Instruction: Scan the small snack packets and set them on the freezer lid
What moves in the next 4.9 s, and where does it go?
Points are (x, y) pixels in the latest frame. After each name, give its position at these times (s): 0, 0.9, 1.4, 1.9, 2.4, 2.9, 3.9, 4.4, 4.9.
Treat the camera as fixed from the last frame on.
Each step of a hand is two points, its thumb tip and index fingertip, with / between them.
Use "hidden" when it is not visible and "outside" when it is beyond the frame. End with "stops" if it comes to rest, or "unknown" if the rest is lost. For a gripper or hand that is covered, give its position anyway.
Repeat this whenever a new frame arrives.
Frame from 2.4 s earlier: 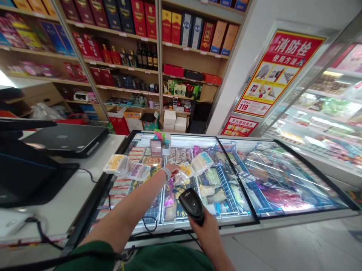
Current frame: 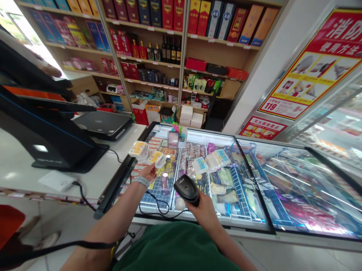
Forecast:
black handheld barcode scanner: (187, 189) (196, 192) (210, 198) (207, 197) (201, 192) (189, 192) stops
blue-label snack packet: (200, 165) (200, 165) (199, 165) (199, 165) (187, 171) (167, 171) (166, 170) (156, 160) (154, 157)
left hand: (156, 164)/(153, 166) (180, 165)/(176, 168) unknown
right hand: (188, 201)/(187, 195) (196, 205)/(196, 198) (209, 211)/(209, 205) (207, 209)/(207, 204) (200, 203)/(201, 199) (189, 204)/(191, 199) stops

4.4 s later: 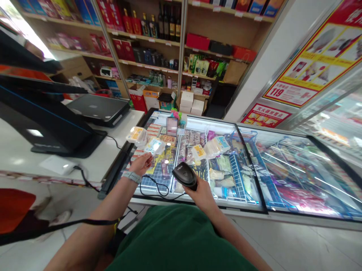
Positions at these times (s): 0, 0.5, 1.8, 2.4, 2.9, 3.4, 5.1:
black handheld barcode scanner: (185, 175) (186, 176) (210, 183) (194, 176) (184, 176) (185, 175) (203, 179)
yellow-label snack packet: (199, 152) (199, 152) (197, 153) (174, 156) (164, 156) (164, 155) (153, 141)
left hand: (152, 154)/(150, 156) (152, 148)/(150, 151) (193, 148)/(191, 149) (174, 164)/(170, 164) (163, 166)/(158, 166) (163, 165)/(158, 166) (181, 154)/(178, 157)
right hand: (185, 187)/(186, 181) (186, 187)/(188, 182) (208, 193)/(210, 190) (192, 187)/(194, 182) (184, 187)/(186, 182) (185, 187)/(186, 181) (206, 192)/(207, 187)

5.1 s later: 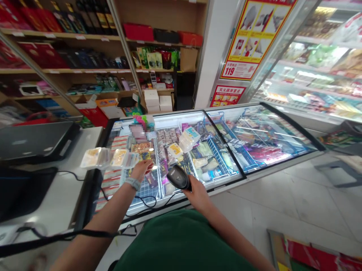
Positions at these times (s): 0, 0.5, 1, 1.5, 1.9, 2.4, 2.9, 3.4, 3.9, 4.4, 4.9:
black handheld barcode scanner: (178, 178) (191, 178) (184, 175) (167, 176) (156, 186) (156, 184) (156, 186) (157, 187) (158, 186) (169, 180) (184, 179)
yellow-label snack packet: (175, 150) (167, 155) (157, 161) (145, 168) (131, 171) (132, 171) (126, 171) (114, 160) stops
right hand: (184, 189)/(184, 184) (195, 190)/(194, 184) (189, 184)/(188, 180) (173, 187)/(171, 180) (163, 196)/(160, 189) (164, 194)/(162, 187) (163, 195)/(162, 188) (165, 197)/(163, 189) (165, 196)/(164, 189) (174, 191)/(174, 185) (188, 190)/(188, 185)

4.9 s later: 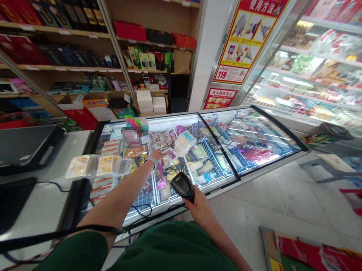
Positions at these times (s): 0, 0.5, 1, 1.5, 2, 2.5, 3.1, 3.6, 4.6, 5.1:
black handheld barcode scanner: (183, 186) (185, 187) (177, 184) (162, 188) (156, 192) (155, 191) (156, 191) (156, 191) (179, 185) (185, 186)
purple-label snack packet: (169, 156) (168, 156) (159, 170) (133, 179) (129, 180) (130, 179) (103, 167) stops
left hand: (167, 152)/(162, 153) (166, 152)/(162, 153) (158, 175)/(152, 175) (134, 191)/(130, 192) (128, 195)/(126, 192) (128, 193)/(126, 192) (105, 177)/(101, 181) (108, 171)/(104, 178) (165, 159)/(160, 158) unknown
right hand: (186, 198)/(186, 192) (187, 199)/(187, 191) (181, 194)/(181, 190) (168, 199)/(167, 192) (164, 202)/(162, 195) (164, 201)/(163, 194) (164, 202)/(162, 194) (164, 201)/(163, 193) (184, 197)/(184, 191) (188, 199)/(188, 192)

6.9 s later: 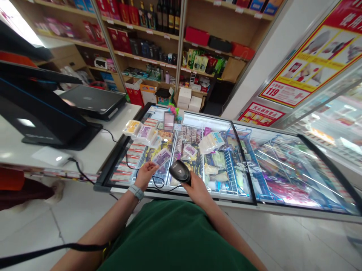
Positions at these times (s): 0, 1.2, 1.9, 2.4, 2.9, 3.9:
black handheld barcode scanner: (180, 172) (186, 177) (202, 170) (209, 167) (191, 164) (187, 166)
purple-label snack packet: (162, 157) (165, 144) stops
purple-label snack packet: (190, 151) (190, 151) (190, 151) (186, 150) (170, 151) (166, 154)
left hand: (161, 166)/(156, 166) (167, 148)/(164, 150) (186, 149)/(193, 141) (183, 154)/(187, 142) (168, 158)/(164, 145) (168, 160)/(160, 151)
right hand: (183, 183)/(185, 178) (188, 188)/(188, 181) (206, 180)/(204, 174) (210, 178)/(209, 171) (196, 175)/(195, 170) (192, 176)/(191, 170)

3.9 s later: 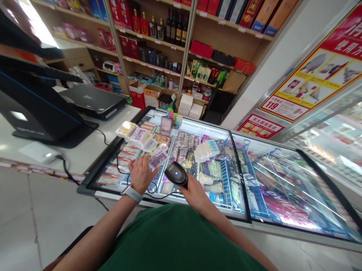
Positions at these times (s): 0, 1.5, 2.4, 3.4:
black handheld barcode scanner: (176, 175) (188, 177) (191, 176) (173, 174)
blue-label snack packet: (211, 148) (211, 148) hidden (153, 159)
left hand: (157, 166)/(150, 156) (189, 140)/(186, 139) unknown
right hand: (180, 186)/(180, 179) (191, 190)/(192, 183) (193, 190)/(194, 182) (175, 184)/(175, 176)

